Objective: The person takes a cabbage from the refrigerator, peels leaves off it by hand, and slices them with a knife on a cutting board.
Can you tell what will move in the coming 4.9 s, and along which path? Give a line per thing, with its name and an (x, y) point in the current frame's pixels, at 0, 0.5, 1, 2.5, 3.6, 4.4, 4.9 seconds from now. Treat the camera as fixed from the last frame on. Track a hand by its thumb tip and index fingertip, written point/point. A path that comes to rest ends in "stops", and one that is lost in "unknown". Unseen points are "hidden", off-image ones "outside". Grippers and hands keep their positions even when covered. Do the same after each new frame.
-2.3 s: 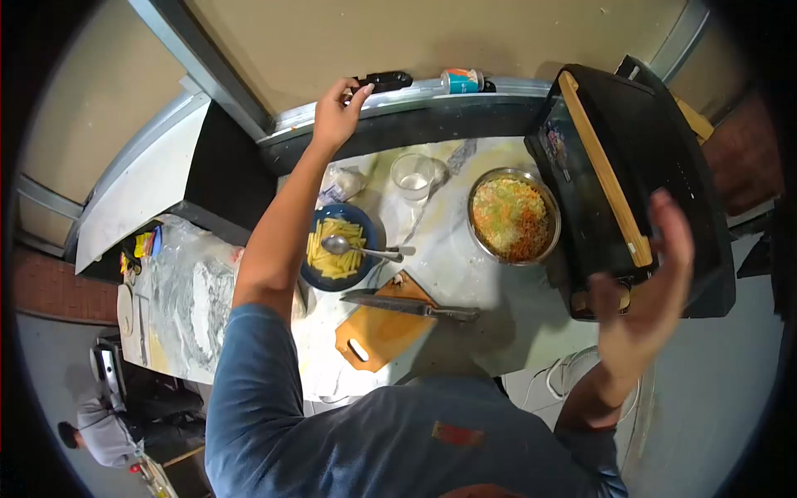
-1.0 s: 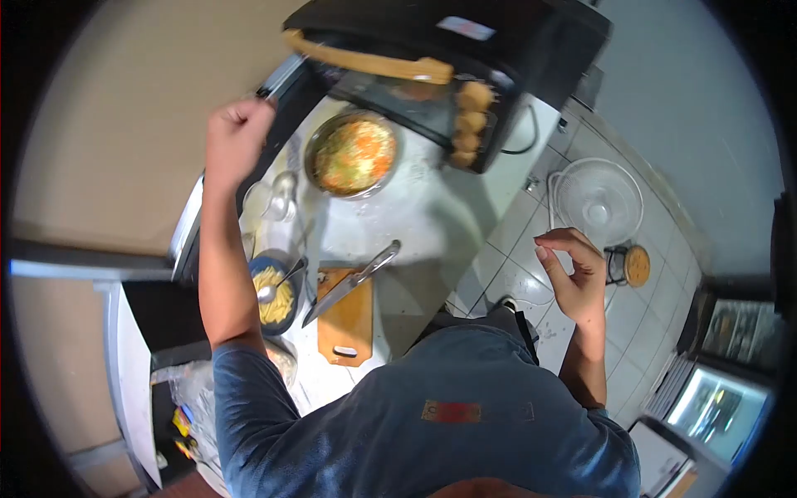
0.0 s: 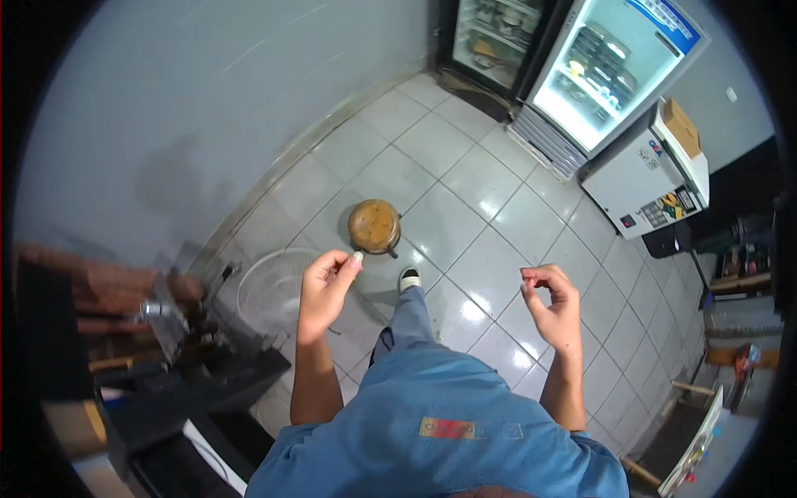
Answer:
black-framed glass refrigerator door: (494, 40) (494, 40) (494, 40) outside outside outside outside
left hand: (358, 257)/(358, 269) (426, 40)/(423, 45) outside outside outside stops
right hand: (527, 285)/(525, 274) (552, 107)/(548, 97) (538, 14)/(536, 11) outside outside outside outside

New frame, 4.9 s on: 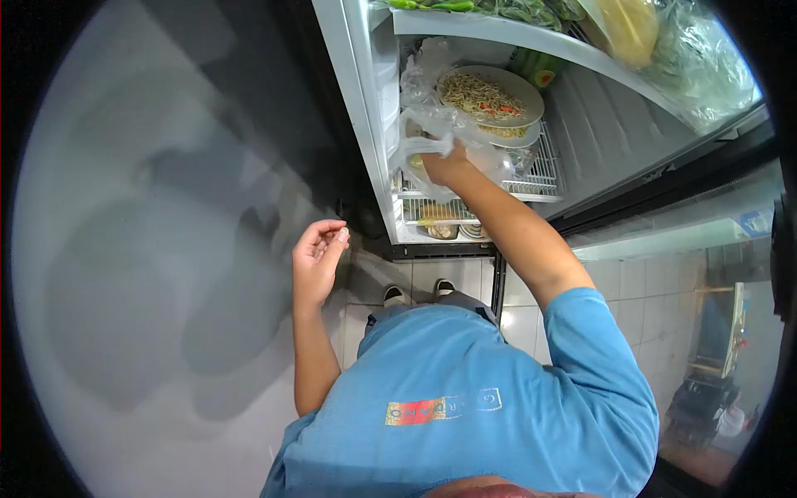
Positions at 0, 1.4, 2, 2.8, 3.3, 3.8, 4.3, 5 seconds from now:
black-framed glass refrigerator door: (660, 324) (660, 324) (660, 324) (656, 382) (661, 374) (551, 363) (526, 375) (526, 375)
pale green cabbage wedge: (418, 162) (520, 175) (510, 325) (494, 453) (381, 443) (299, 447) (317, 443) (434, 457)
left hand: (344, 233)/(344, 224) (422, 234)/(430, 211) (495, 326)/(501, 284) (462, 448)/(505, 434) (337, 440)/(395, 427) (266, 446)/(311, 439) (280, 439)/(334, 435) (426, 459)/(424, 420)
right hand: (422, 155)/(425, 147) (529, 182)/(526, 171) (517, 339)/(539, 304) (585, 465)/(615, 460) (560, 461)/(560, 451) (463, 441)/(474, 424) (478, 434)/(486, 419) (492, 435)/(498, 410)

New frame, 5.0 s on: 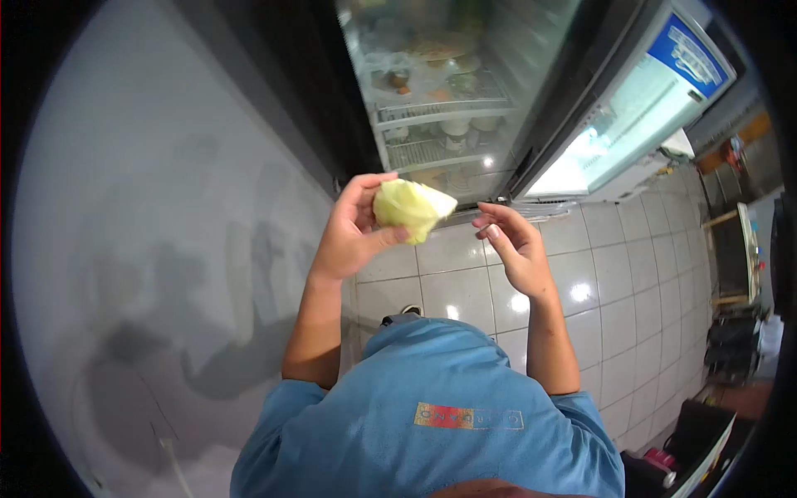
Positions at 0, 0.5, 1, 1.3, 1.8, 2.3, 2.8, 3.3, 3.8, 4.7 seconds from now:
pale green cabbage wedge: (411, 208) (554, 251) (677, 353) (688, 388) (699, 420) (693, 469) (684, 494) outside hidden hidden
left hand: (408, 232)/(394, 177) (544, 275)/(562, 226) (683, 341)/(686, 336) (698, 374)/(693, 379) (706, 416)/(703, 417) (701, 465)/(700, 464) (687, 493)/(686, 494) unknown
right hand: (484, 232)/(481, 208) (562, 278)/(564, 246) (672, 367)/(676, 350) (685, 394)/(687, 389) (698, 420)/(695, 424) (689, 470)/(685, 473) (683, 492)/outside unknown

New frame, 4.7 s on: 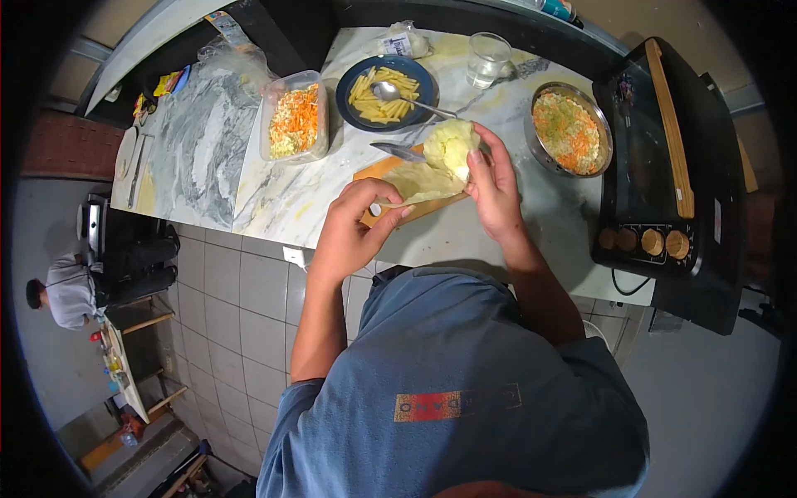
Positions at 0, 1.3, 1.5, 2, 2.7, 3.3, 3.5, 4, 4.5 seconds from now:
pale green cabbage wedge: (452, 148) (445, 154) (445, 153) (454, 146) (452, 142) (446, 146) (439, 151) (388, 170) (386, 170)
pale green cabbage leaf: (417, 184) (405, 181) (405, 180) (417, 177) (417, 179) (420, 196) (407, 202) (367, 220) (376, 223)
left hand: (407, 214)/(397, 201) (420, 207)/(417, 192) (419, 206)/(416, 191) (421, 202)/(422, 188) (419, 208)/(421, 191) (419, 219)/(412, 211) (416, 222)/(403, 202) (379, 234)/(372, 213) (379, 234)/(373, 223)
right hand: (469, 153)/(469, 127) (473, 146)/(463, 135) (478, 143)/(462, 130) (491, 143)/(473, 128) (491, 139)/(462, 130) (486, 146)/(454, 135) (473, 152)/(458, 139) (388, 176)/(398, 151) (391, 181)/(391, 152)

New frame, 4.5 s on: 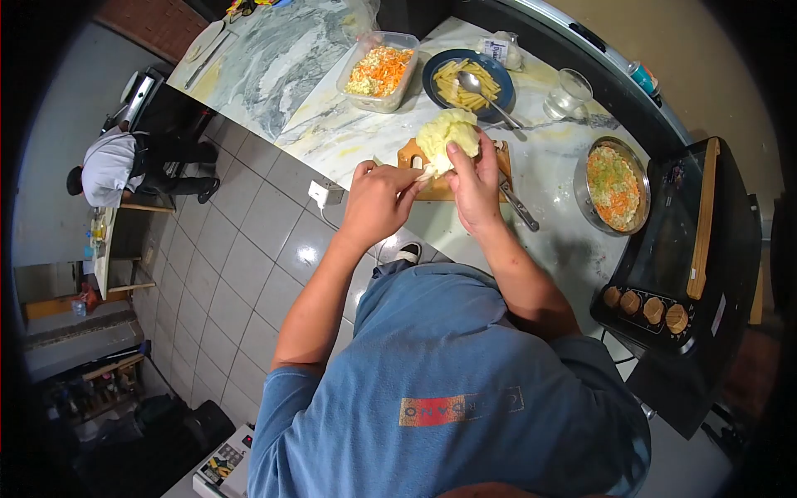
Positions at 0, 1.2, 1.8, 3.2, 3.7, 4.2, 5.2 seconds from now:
pale green cabbage wedge: (448, 138) (381, 50) (390, 45) stops
pale green cabbage leaf: (421, 176) (325, 113) (397, 101) (493, 150) (484, 176) (473, 182) (453, 180)
left hand: (420, 186)/(418, 175) (309, 116)/(315, 112) (384, 101)/(385, 94) (478, 179)/(476, 147) (474, 190)/(473, 157) (470, 200)/(467, 166) (444, 193)/(447, 174)
right hand: (452, 144)/(461, 124) (379, 44)/(409, 35) (427, 115)/(438, 93) (509, 174)/(529, 133) (489, 196)/(494, 160) (486, 192)/(489, 172) (465, 186)/(467, 180)

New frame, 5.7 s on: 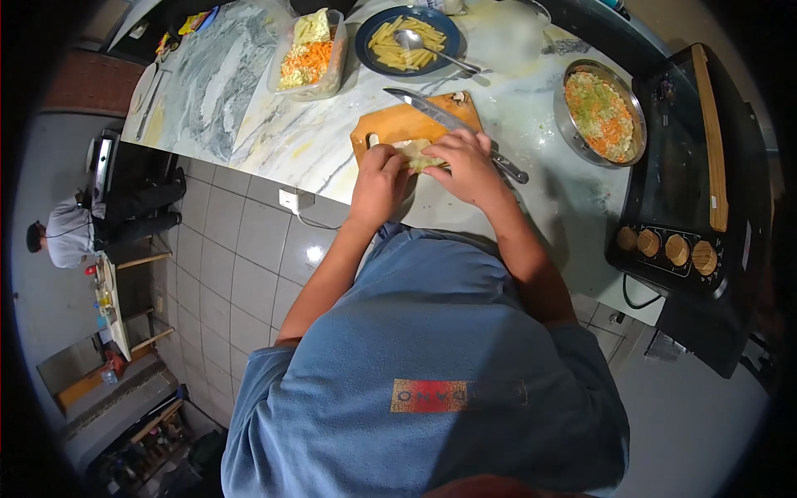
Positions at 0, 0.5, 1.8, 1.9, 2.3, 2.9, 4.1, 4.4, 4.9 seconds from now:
pale green cabbage leaf: (417, 156) (412, 155) (415, 153) (415, 151) (415, 148) (416, 142) stops
left hand: (411, 173)/(407, 159) (409, 176)/(408, 165) (405, 169)/(407, 156) (404, 168)/(405, 157) (404, 165)/(405, 154) (402, 152)/(404, 138) (403, 148)/(402, 135) (405, 153)/(401, 136) (411, 155)/(408, 139)
right hand: (427, 169)/(429, 156) (427, 168)/(428, 165) (433, 160)/(433, 159) (433, 156)/(432, 155) (436, 152)/(432, 149) (432, 146)/(429, 138) (423, 146)/(425, 138) stops

